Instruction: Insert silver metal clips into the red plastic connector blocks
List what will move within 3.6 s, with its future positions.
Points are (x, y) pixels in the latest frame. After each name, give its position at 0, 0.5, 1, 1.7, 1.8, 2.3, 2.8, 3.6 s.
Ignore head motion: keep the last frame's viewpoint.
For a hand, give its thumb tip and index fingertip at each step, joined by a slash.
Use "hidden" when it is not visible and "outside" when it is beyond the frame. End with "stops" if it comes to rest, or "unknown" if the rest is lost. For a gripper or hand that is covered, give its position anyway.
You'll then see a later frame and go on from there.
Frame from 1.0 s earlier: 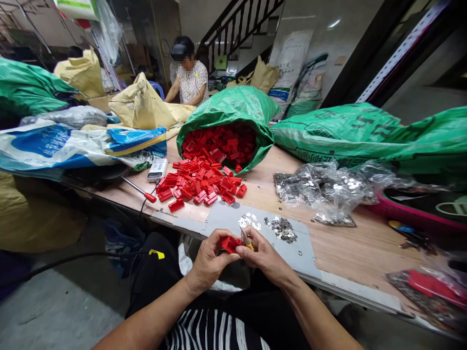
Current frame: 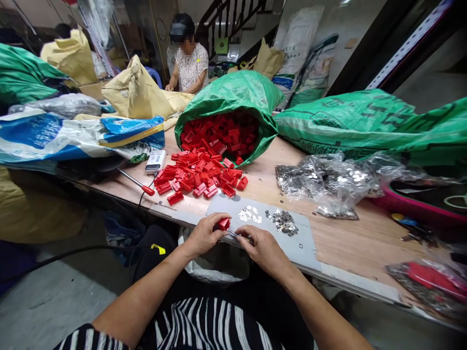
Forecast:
red plastic connector block: (224, 224) (224, 223) (224, 223) (223, 224) (223, 226) (223, 225) (224, 224) (224, 237)
left hand: (227, 232)/(232, 218) (228, 232)/(232, 219) (228, 232)/(233, 218) (228, 232)/(232, 220) (227, 232)/(231, 220) (226, 233)/(231, 221) (227, 232)/(232, 221) (218, 227)/(223, 230)
right hand: (240, 237)/(235, 236) (240, 235)/(235, 234) (239, 235)/(234, 234) (235, 231)/(231, 233) (237, 231)/(234, 234) (237, 234)/(233, 236) (234, 233)/(231, 234) (235, 247)/(227, 231)

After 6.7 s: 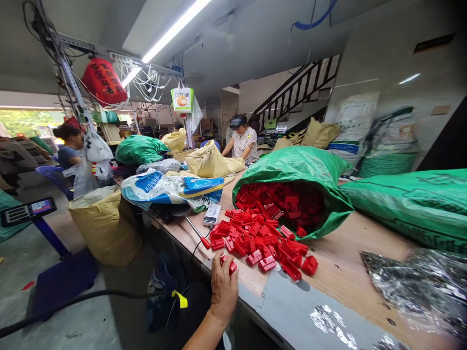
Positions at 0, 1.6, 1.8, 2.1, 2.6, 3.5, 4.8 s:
red plastic connector block: (228, 263) hidden (272, 329) (279, 334) outside outside outside
small yellow-handled screwdriver: hidden hidden hidden outside outside outside (357, 339)

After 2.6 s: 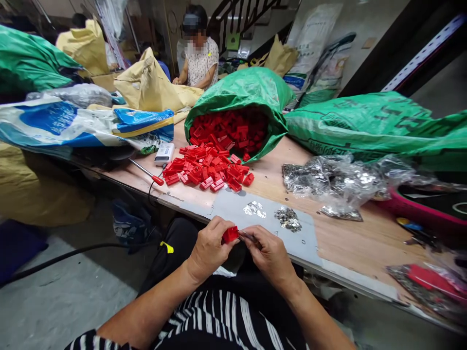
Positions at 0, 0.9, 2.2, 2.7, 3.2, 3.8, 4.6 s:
red plastic connector block: (230, 234) (239, 247) (240, 243) (236, 233) (236, 224) (243, 223) (240, 222)
small yellow-handled screwdriver: (249, 238) (261, 241) (270, 211) (264, 208) (272, 206) (261, 233) (258, 230)
left hand: (236, 237)/(237, 228) (246, 250)/(247, 238) (244, 251)/(244, 233) (238, 236)/(238, 219) (239, 228)/(237, 209) (249, 226)/(247, 209) (246, 231)/(247, 217)
right hand: (243, 235)/(238, 237) (246, 243)/(253, 244) (269, 211)/(266, 210) (262, 208)/(262, 208) (263, 209)/(260, 210) (253, 234)/(251, 237) (258, 232)/(251, 225)

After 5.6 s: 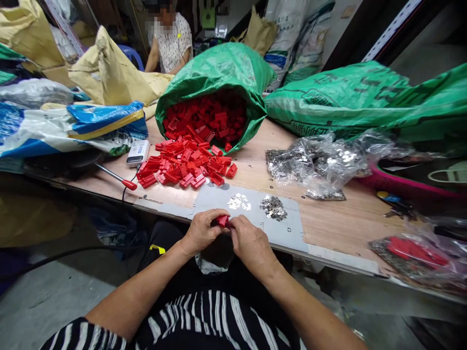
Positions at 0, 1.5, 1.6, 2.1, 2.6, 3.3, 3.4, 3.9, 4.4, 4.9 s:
red plastic connector block: (223, 221) (217, 221) (216, 224) (223, 234) (219, 234) (212, 243) (206, 239) hidden hidden hidden
red plastic connector block: hidden hidden hidden hidden hidden (215, 179) (215, 179) (216, 179) (220, 257) (232, 264)
small yellow-handled screwdriver: (231, 225) (245, 225) (242, 228) (238, 233) (233, 232) (231, 219) (231, 212) (232, 228) (232, 248) (277, 213)
left hand: (227, 227)/(230, 216) (227, 228)/(224, 216) (224, 224)/(221, 219) (218, 221)/(224, 226) (214, 221)/(221, 226) (216, 238)/(214, 236) (217, 239)/(214, 232) (218, 241)/(219, 235) (216, 237)/(229, 250) (227, 254)/(236, 247)
right hand: (234, 227)/(229, 226) (245, 228)/(238, 224) (244, 232)/(236, 223) (238, 239)/(225, 228) (232, 242)/(221, 226) (231, 220)/(223, 219) (231, 214)/(225, 212) (224, 188)/(218, 181) (239, 252)/(224, 253) (277, 216)/(271, 208)

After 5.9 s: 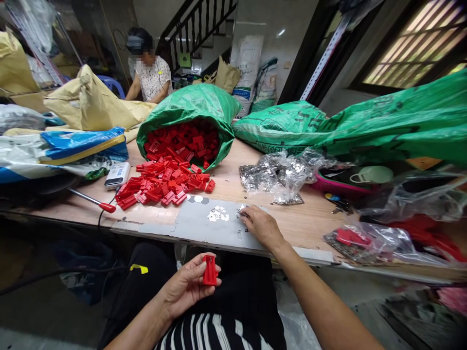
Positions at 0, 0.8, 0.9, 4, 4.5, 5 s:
small yellow-handled screwdriver: (244, 215) (260, 206) (263, 206) (393, 228) (281, 227) (249, 216)
left hand: (207, 263)/(212, 256) (205, 263)/(209, 255) (205, 264)/(208, 255) (210, 278)/(204, 256) (208, 271)/(206, 261) (206, 266)/(209, 257)
right hand: (243, 217)/(240, 214) (253, 207)/(253, 209) (257, 207)/(257, 211) (389, 233)/(381, 232) (276, 228)/(274, 229) (248, 218)/(246, 215)

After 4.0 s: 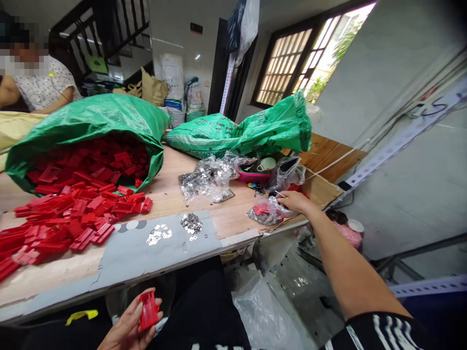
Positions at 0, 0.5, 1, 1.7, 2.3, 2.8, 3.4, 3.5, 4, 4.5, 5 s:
red plastic connector block: (148, 309) (152, 308) (151, 305) (150, 304) (148, 301) (142, 278) (140, 274) (139, 274) (141, 278) (147, 291) (145, 285)
small yellow-handled screwdriver: (281, 195) (217, 222) (191, 221) (185, 219) (188, 218) (181, 222) (163, 258) (163, 258) (167, 255) (166, 263) (168, 262)
left hand: (155, 309)/(149, 286) (150, 302)/(150, 290) (147, 298)/(152, 284) (146, 298)/(150, 286) (143, 299)/(144, 286) (145, 284)/(133, 275) (147, 279)/(143, 260) (147, 280)/(143, 261) (146, 286)/(143, 265) (154, 295)/(155, 275) (147, 292)/(143, 275)
right hand: (280, 200)/(277, 200) (213, 223)/(213, 225) (191, 223)/(188, 221) (184, 222)/(185, 222) (187, 219)/(186, 221) (180, 225)/(178, 226) (153, 263)/(154, 267) (151, 264)/(151, 270) (153, 265)/(160, 262) (152, 279)/(162, 271) (157, 279)/(160, 270)

